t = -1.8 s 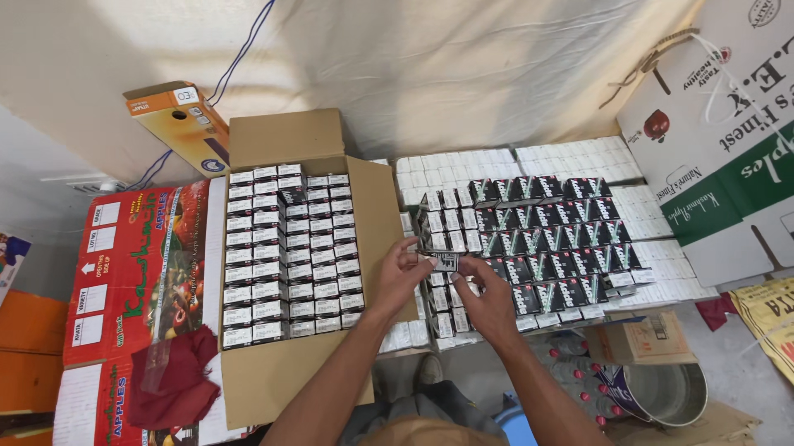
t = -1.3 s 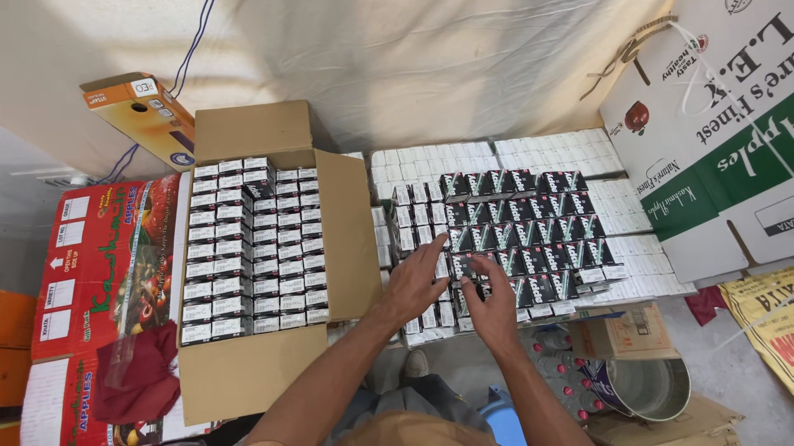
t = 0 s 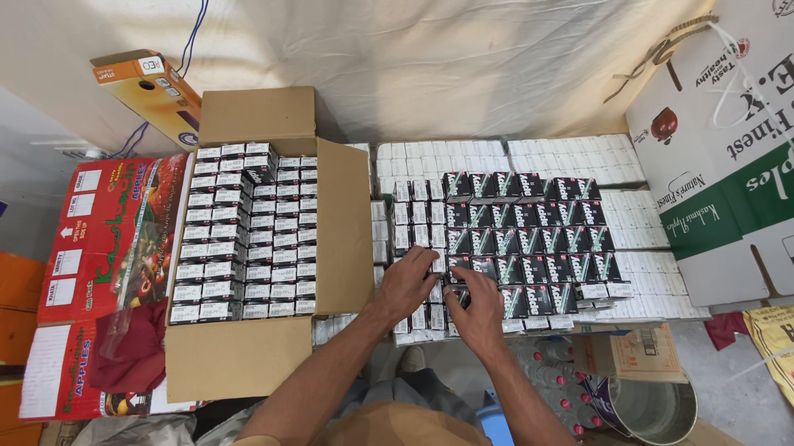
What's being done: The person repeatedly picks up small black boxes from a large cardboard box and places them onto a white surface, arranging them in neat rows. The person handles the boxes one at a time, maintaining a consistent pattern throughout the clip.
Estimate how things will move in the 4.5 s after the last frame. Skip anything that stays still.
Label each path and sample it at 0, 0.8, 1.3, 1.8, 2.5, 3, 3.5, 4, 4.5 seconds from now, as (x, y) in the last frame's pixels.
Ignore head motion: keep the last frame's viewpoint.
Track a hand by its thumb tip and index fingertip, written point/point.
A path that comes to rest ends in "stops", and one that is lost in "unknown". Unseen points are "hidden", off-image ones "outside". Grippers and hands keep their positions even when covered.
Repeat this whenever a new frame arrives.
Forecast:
small black box with white end: (257, 162) (257, 162) (257, 162) (254, 163) (254, 170) (258, 189) (275, 194) (279, 204) (336, 244)
left hand: (433, 277)/(439, 258) (320, 219)/(330, 219) (233, 181)/(239, 181) (226, 155)/(239, 168) (235, 168)/(245, 179) (237, 177)/(254, 189) (251, 190)/(267, 200) (261, 203)/(275, 221) (325, 244)/(317, 206)
right hand: (449, 288)/(450, 267) (359, 234)/(359, 208) (260, 197)/(251, 175) (252, 176)/(248, 161) (252, 181)/(251, 157) (251, 197)/(247, 184) (269, 219)/(274, 214) (266, 246)/(267, 242) (323, 269)/(339, 236)

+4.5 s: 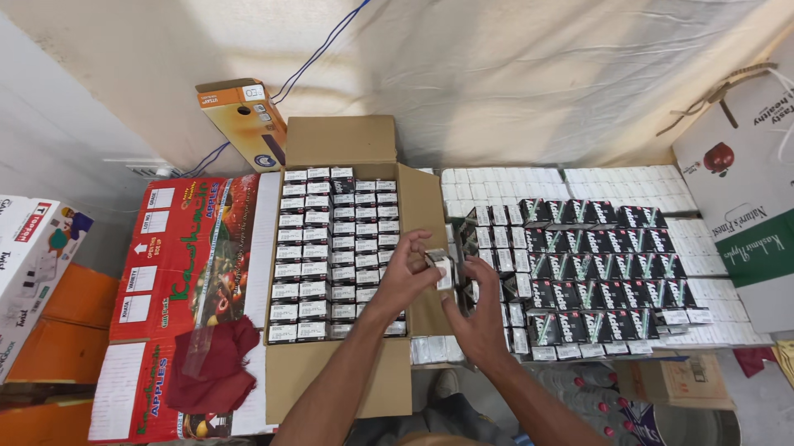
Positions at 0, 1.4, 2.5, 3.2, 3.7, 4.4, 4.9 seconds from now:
small black box with white end: (443, 271) (512, 289) (504, 276) stops
small black box with white end: (342, 173) (342, 173) (342, 173) (343, 190) (364, 197) (447, 255) (483, 289)
left hand: (443, 272)/(430, 234) (495, 280)/(500, 281) (372, 222)/(372, 211) (329, 186)/(332, 191) (350, 200)/(351, 204) (452, 273)/(453, 242) (478, 306)/(488, 276)
right hand: (445, 296)/(466, 265) (515, 307)/(523, 272) (387, 231)/(378, 216) (341, 196)/(341, 177) (354, 213)/(359, 175) (447, 294)/(462, 263) (499, 312)/(499, 307)

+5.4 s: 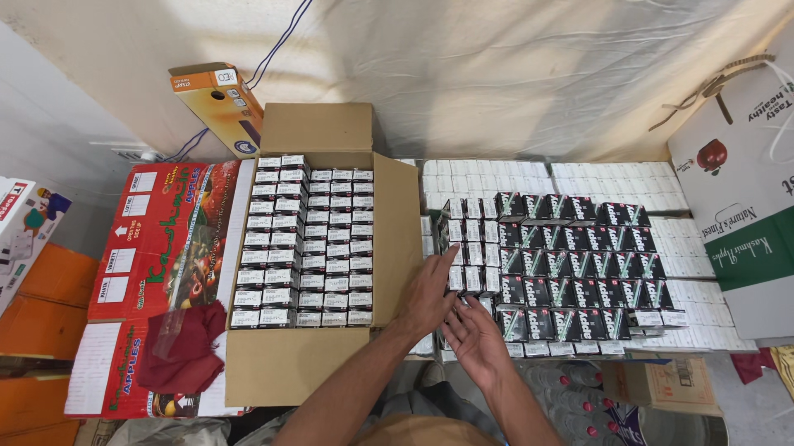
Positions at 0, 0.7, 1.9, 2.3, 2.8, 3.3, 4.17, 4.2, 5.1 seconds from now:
small black box with white end: (274, 317) (274, 317) (280, 317) (305, 305) (339, 293) (446, 298) (496, 307) stops
left hand: (450, 295)/(456, 246) (430, 289)/(431, 256) (245, 331)/(256, 323) (264, 338)/(278, 329) (318, 323)/(320, 284) (435, 319)/(439, 286) (490, 339)/(484, 302) (490, 338)/(484, 302) (480, 322)/(481, 297)
right hand: (461, 309)/(467, 296) (440, 304)/(434, 299) (287, 326)/(289, 312) (295, 318)/(307, 305) (344, 313)/(344, 273) (450, 318)/(451, 283) (494, 325)/(493, 295) (494, 325)/(493, 296) (497, 322)/(499, 300)

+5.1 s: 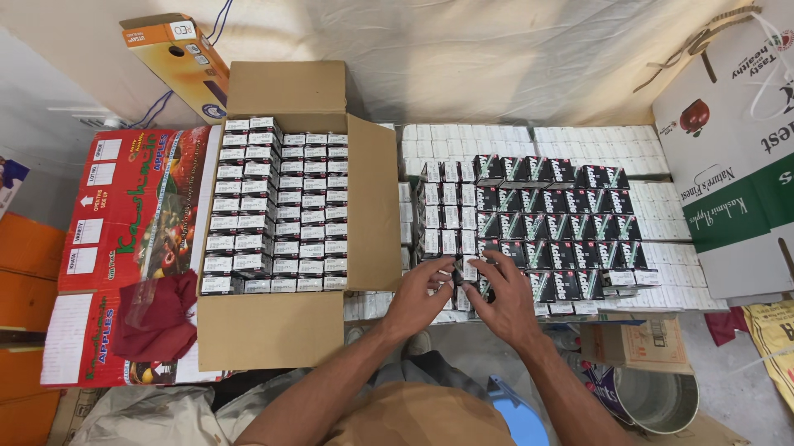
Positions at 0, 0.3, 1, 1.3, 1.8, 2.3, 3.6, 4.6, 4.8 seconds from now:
small black box with white end: (247, 261) (247, 261) (249, 263) (246, 265) (277, 255) (387, 247) (450, 267) stops
left hand: (450, 284)/(452, 260) (406, 273)/(411, 250) (236, 275)/(237, 265) (226, 284)/(230, 254) (264, 274)/(261, 251) (388, 260)/(378, 247) (434, 274)/(442, 266) (296, 242)/(297, 221) (248, 245)/(241, 228)
right hand: (468, 284)/(469, 262) (426, 271)/(423, 254) (263, 274)/(256, 255) (252, 280)/(246, 258) (284, 270)/(281, 243) (382, 261)/(386, 231) (457, 284)/(454, 270) (301, 237)/(291, 218) (269, 250)/(257, 227)

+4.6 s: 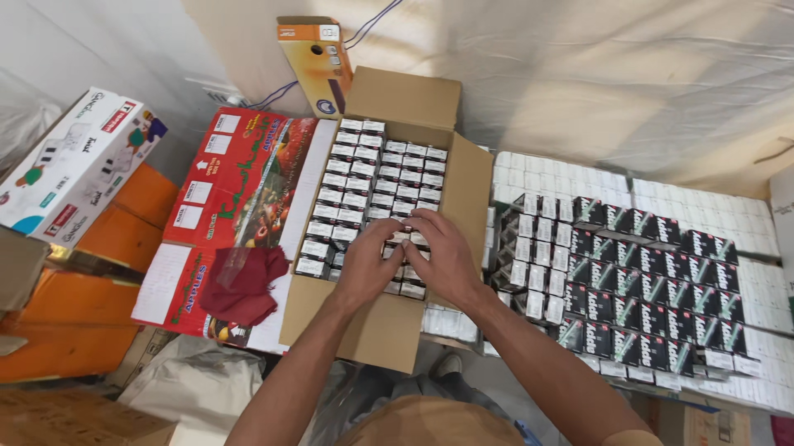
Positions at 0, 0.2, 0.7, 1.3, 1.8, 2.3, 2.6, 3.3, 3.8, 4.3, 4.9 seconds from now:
small black box with white end: (345, 234) (345, 234) (343, 245) (390, 238) (489, 271) (520, 298) (516, 300) stops
left hand: (402, 246)/(406, 226) (353, 238)/(350, 221) (339, 258)/(338, 233) (404, 246)/(385, 234) (475, 258)/(481, 272) (509, 293)/(510, 295) (500, 297)/(504, 292) (505, 295)/(506, 297) (501, 289)/(502, 295) (470, 270)/(474, 256) (350, 240)/(335, 209)
right hand: (407, 242)/(403, 222) (370, 247)/(364, 223) (353, 259)/(351, 239) (394, 256)/(387, 218) (487, 290)/(488, 252) (522, 316)/(520, 285) (517, 318)/(519, 289) (514, 317)/(515, 300) (513, 321)/(521, 300) (482, 272)/(484, 254) (362, 241)/(363, 208)

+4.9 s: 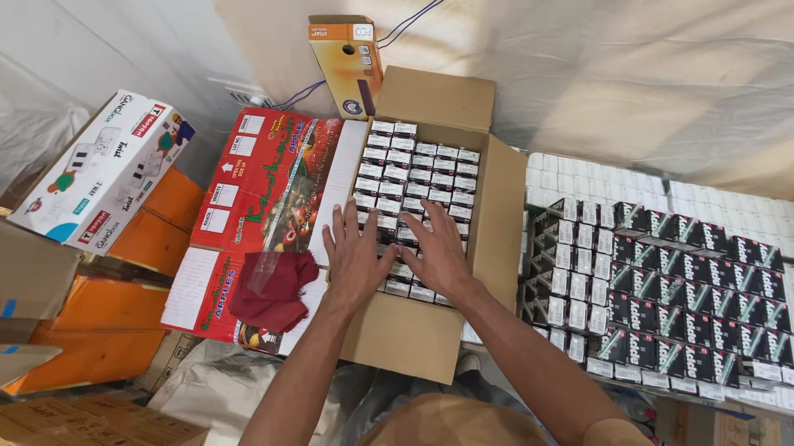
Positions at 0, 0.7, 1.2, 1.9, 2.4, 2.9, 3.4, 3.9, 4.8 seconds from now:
small black box with white end: (386, 223) (391, 239) (472, 254) (598, 352) (598, 352) (599, 349) (599, 350) (600, 349) hidden
left hand: (391, 247)/(375, 215) (386, 252)/(387, 227) (483, 271)/(467, 247) (584, 342)/(588, 355) (590, 350)/(590, 346) (592, 345)/(593, 344) (591, 346)/(593, 346) (585, 351)/(589, 343) (408, 251)/(411, 241)
right hand: (402, 247)/(403, 214) (399, 245)/(394, 225) (472, 276)/(489, 233) (605, 375)/(612, 336) (606, 370)/(610, 342) (603, 368)/(606, 346) (604, 367)/(607, 345) (627, 374)/(621, 354) (441, 264)/(436, 233)

